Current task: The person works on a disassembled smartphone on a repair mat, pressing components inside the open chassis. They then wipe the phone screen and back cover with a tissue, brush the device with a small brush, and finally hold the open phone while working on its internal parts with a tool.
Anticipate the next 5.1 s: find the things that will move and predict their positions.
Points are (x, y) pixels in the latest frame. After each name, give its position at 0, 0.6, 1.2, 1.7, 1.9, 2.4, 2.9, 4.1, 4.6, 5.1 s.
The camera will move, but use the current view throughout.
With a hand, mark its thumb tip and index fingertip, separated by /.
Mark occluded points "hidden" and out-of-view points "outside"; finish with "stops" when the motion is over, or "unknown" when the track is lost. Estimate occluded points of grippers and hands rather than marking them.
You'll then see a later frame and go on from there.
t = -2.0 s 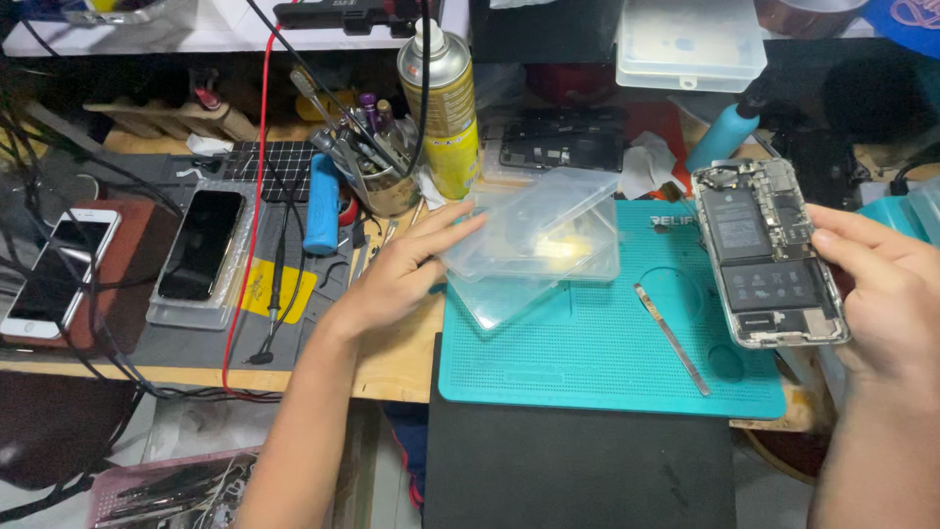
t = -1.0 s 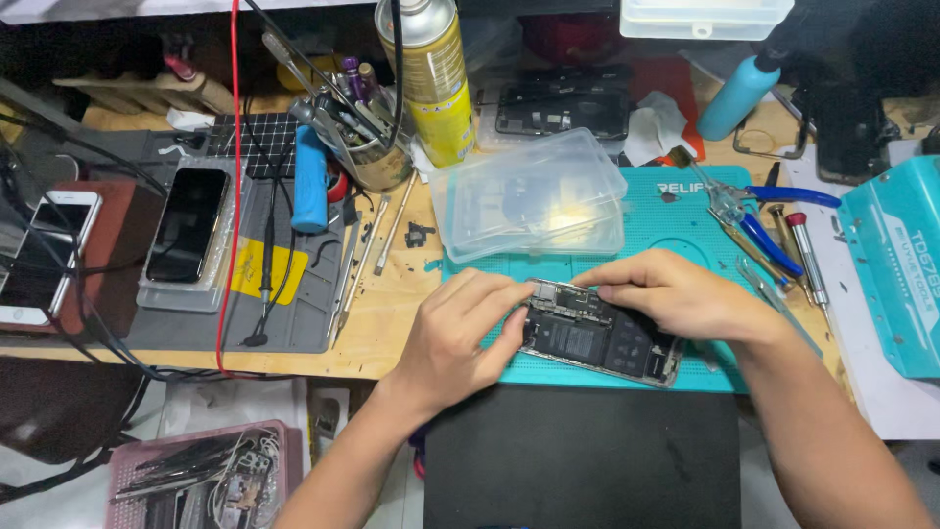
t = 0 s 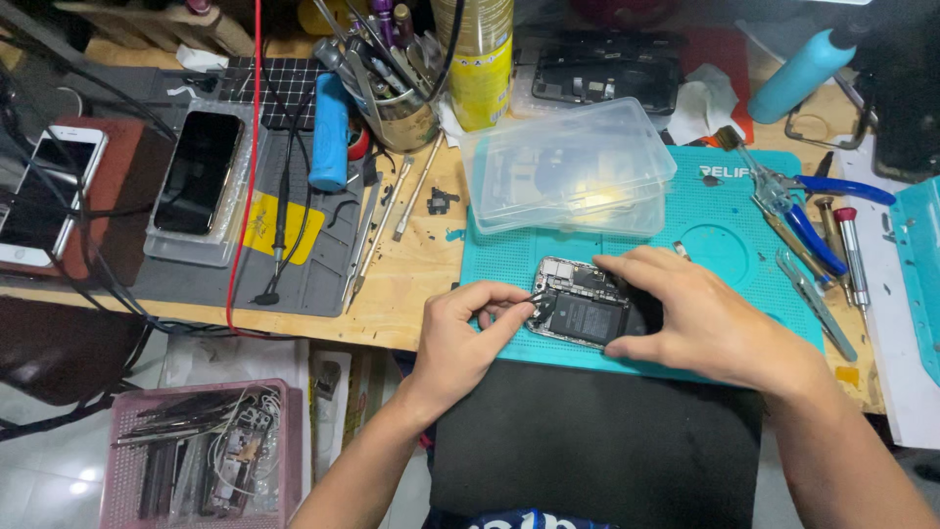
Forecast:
open smartphone chassis: (599, 307) (585, 309) (583, 312) (594, 303) (594, 307) (593, 305) (592, 303) (594, 304) (585, 292) (585, 292)
small black flex component: (538, 298) (516, 311) (517, 295) (533, 300) (536, 306) (534, 304) (534, 304) (533, 302) (564, 304) (575, 309)
left hand: (523, 310)/(525, 298) (507, 301)/(514, 295) (513, 310)/(504, 304) (537, 316)/(519, 311) (540, 324)/(520, 308) (523, 328)/(517, 306) (537, 328)/(519, 278) (527, 311)/(515, 274) (538, 295)/(533, 256) (549, 295)/(556, 258)
right hand: (606, 354)/(595, 257) (607, 361)/(593, 257) (608, 363)/(591, 254) (607, 350)/(597, 249) (611, 352)/(601, 252) (608, 355)/(604, 260) (616, 358)/(611, 258) (625, 358)/(621, 259) (599, 344)/(597, 293) (590, 331)/(589, 302)

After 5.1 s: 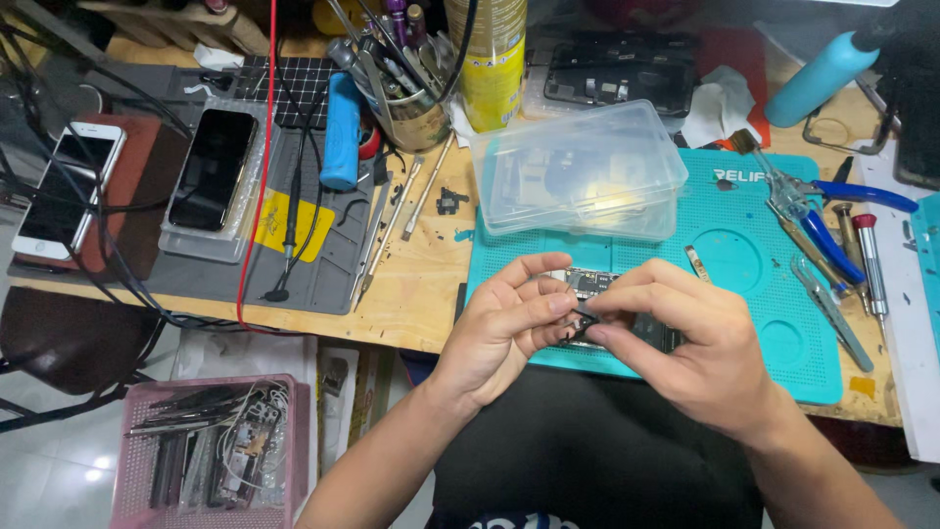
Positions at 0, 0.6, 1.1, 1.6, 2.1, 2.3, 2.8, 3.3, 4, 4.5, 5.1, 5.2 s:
open smartphone chassis: (592, 291) (605, 309) (608, 309) (616, 313) (616, 313) (616, 313) (616, 313) (596, 312) stops
black phone screen panel: (618, 72) (618, 72) (618, 72) (618, 72) (618, 72) (618, 72) (618, 72) (618, 72) (618, 72) (621, 71) (717, 100) (747, 109)
clear plastic box: (577, 166) (577, 166) (577, 166) (577, 166) (585, 158) (595, 155) (608, 160) (608, 160) (609, 155) (597, 157) (573, 150) (575, 148)
small black flex component: (583, 313) (548, 306) hidden hidden hidden hidden hidden hidden hidden hidden hidden hidden
left hand: (557, 298)/(565, 260) (552, 322)/(548, 287) (560, 332)/(548, 294) (626, 256)/(650, 164) (557, 228)/(569, 93) (559, 227)/(577, 92) (609, 251)/(641, 171) (573, 360)/(594, 262) (626, 238)/(635, 183) (600, 237)/(616, 183) (579, 226)/(590, 175) (584, 223)/(593, 171)
right hand: (597, 336)/(598, 306) (641, 358)/(642, 273) (645, 354)/(652, 278) (808, 256)/(823, 228) (767, 263)/(777, 237) (746, 264)/(756, 236) (696, 322)/(703, 267) (648, 364)/(641, 279) (757, 238)/(758, 213) (673, 88)/(709, 79) (819, 106)/(815, 116) (855, 135)/(844, 142)

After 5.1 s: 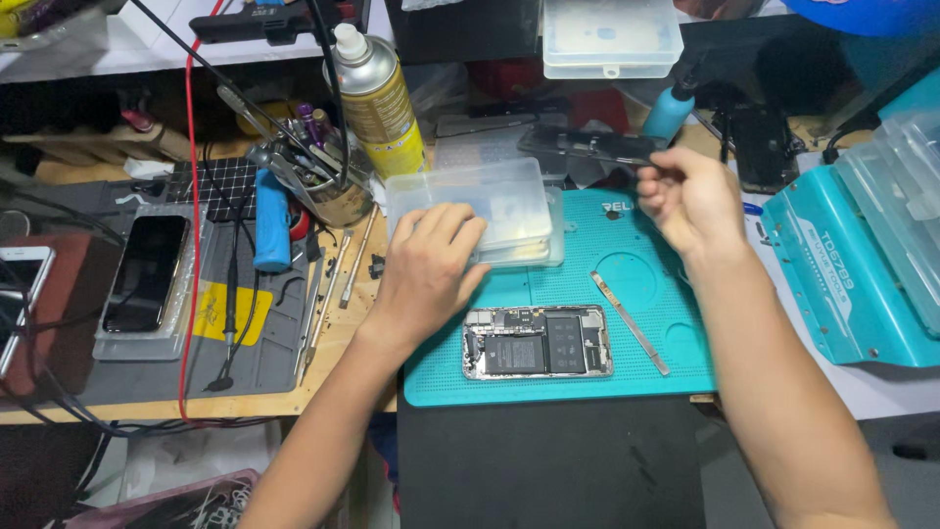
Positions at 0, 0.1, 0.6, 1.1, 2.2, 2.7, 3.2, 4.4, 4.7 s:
black phone screen panel: (590, 148) (614, 154) (586, 229) (539, 256) (546, 287) (544, 285) (544, 287) (544, 285) (558, 283)
left hand: (485, 272)/(481, 228) (489, 268)/(483, 224) (483, 235)/(521, 230) (483, 282)/(493, 268) (480, 300)/(481, 294) (478, 298)/(477, 294) (478, 299)/(480, 289) (474, 301)/(510, 268) (508, 308)/(514, 282)
right hand: (655, 147)/(654, 155) (685, 165)/(680, 172) (656, 258)/(638, 243) (627, 278)/(636, 253) (528, 352)/(507, 327) (525, 351)/(502, 327) (523, 354)/(502, 327) (570, 335)/(554, 298) (558, 326)/(537, 297)

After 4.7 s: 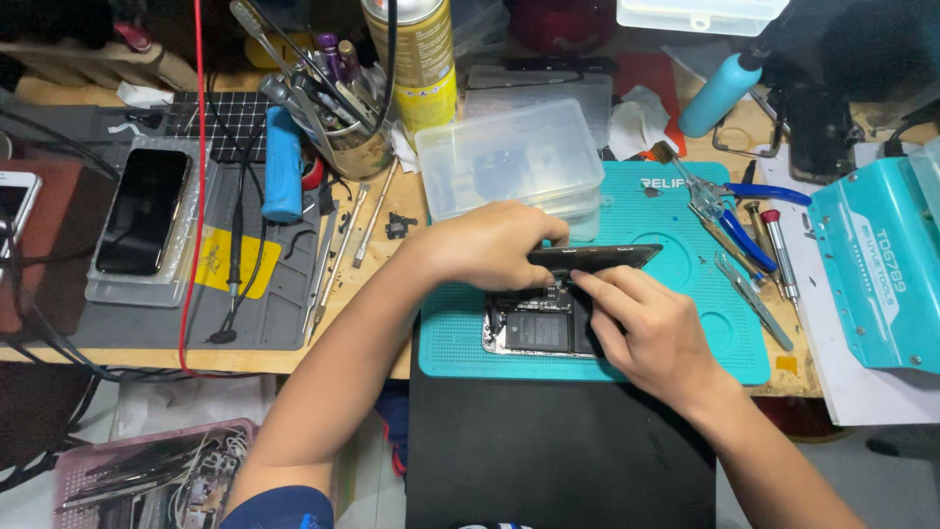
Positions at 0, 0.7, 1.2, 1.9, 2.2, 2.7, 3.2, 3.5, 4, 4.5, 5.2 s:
black phone screen panel: (590, 260) (590, 262) (587, 259) (588, 261) (587, 265) (587, 262) (589, 261) (580, 261) (562, 266) stops
left hand: (540, 283)/(548, 255) (546, 273)/(559, 260) (546, 270)/(559, 258) (546, 272)/(559, 258) (545, 271)/(557, 263) (546, 270)/(562, 259) (545, 272)/(561, 259) (530, 275)/(552, 252) (517, 274)/(540, 257) stops
right hand: (595, 306)/(577, 274) (593, 330)/(568, 306) (592, 333)/(565, 303) (590, 334)/(570, 304) (589, 334)/(570, 305) (588, 336)/(568, 304) (584, 338)/(565, 305) (582, 338)/(562, 305) (560, 340)/(537, 306) (557, 334)/(538, 301) (561, 335)/(547, 303)

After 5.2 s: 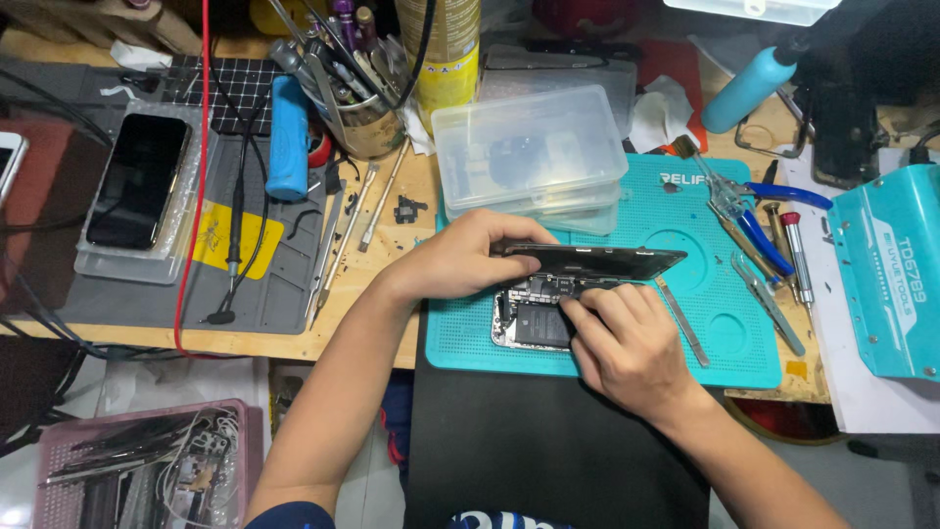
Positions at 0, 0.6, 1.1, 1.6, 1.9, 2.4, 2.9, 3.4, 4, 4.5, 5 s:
open smartphone chassis: (546, 316) (546, 316) (546, 316) (546, 316) (546, 316) (546, 316) (550, 334) (524, 366) stops
black phone screen panel: (590, 263) (588, 264) (588, 263) (589, 265) (588, 266) (597, 290) (544, 338) (524, 363) stops
dark blue charging cable: hidden hidden hidden hidden hidden hidden hidden (2, 355) (1, 357) (79, 333) (374, 337)
left hand: (535, 270)/(559, 254) (535, 271)/(559, 253) (534, 271)/(558, 253) (532, 271)/(558, 252) (530, 272)/(556, 253) (564, 299)/(555, 277) (521, 372)/(541, 298) (52, 346)/(30, 346) (13, 343)/(5, 369) (148, 366)/(129, 314) (414, 369)/(396, 300)
right hand: (576, 332)/(565, 299) (567, 328)/(556, 297) (574, 328)/(559, 298) (566, 327)/(554, 299) (564, 324)/(552, 296) (584, 344)/(569, 313) (558, 369)/(555, 296) (242, 430)/(229, 390) (182, 421)/(188, 383) (184, 409)/(181, 373) (542, 381)/(505, 336)

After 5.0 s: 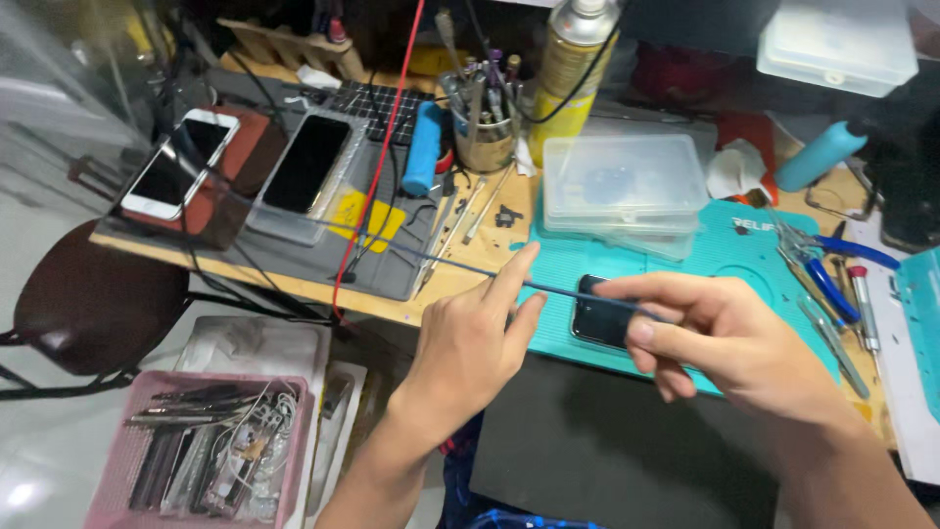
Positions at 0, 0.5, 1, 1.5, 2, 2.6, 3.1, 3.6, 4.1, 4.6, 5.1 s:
open smartphone chassis: (617, 319) (654, 317) (645, 317) (667, 318) (680, 204) (676, 189) (681, 186) (691, 186) (685, 187) (683, 193) (589, 196)
black phone screen panel: (617, 317) (655, 315) (645, 314) (667, 317) (683, 205) (676, 188) (681, 186) (691, 186) (685, 187) (683, 194) (589, 196)
dark blue charging cable: (507, 279) (484, 259) (472, 291) (447, 289) (454, 279) (455, 276) (455, 277) (459, 277) (458, 276) (449, 282) (516, 301)
left hand: (539, 304)/(533, 249) (597, 317)/(569, 314) (606, 304)/(616, 295) (579, 283)/(599, 275) (608, 289)/(613, 278) (614, 289)/(624, 294) (611, 284)/(623, 298) (614, 285)/(626, 300) (612, 278)/(622, 301) (587, 215)/(573, 233) (536, 107)/(623, 145)
right hand: (640, 331)/(605, 300) (670, 355)/(679, 281) (648, 357)/(650, 275) (658, 311)/(651, 301) (700, 196)/(665, 175) (728, 157)/(663, 147) (727, 160)/(666, 147) (732, 168)/(663, 155) (706, 178)/(647, 164) (721, 169)/(648, 162) (613, 154)/(557, 170)

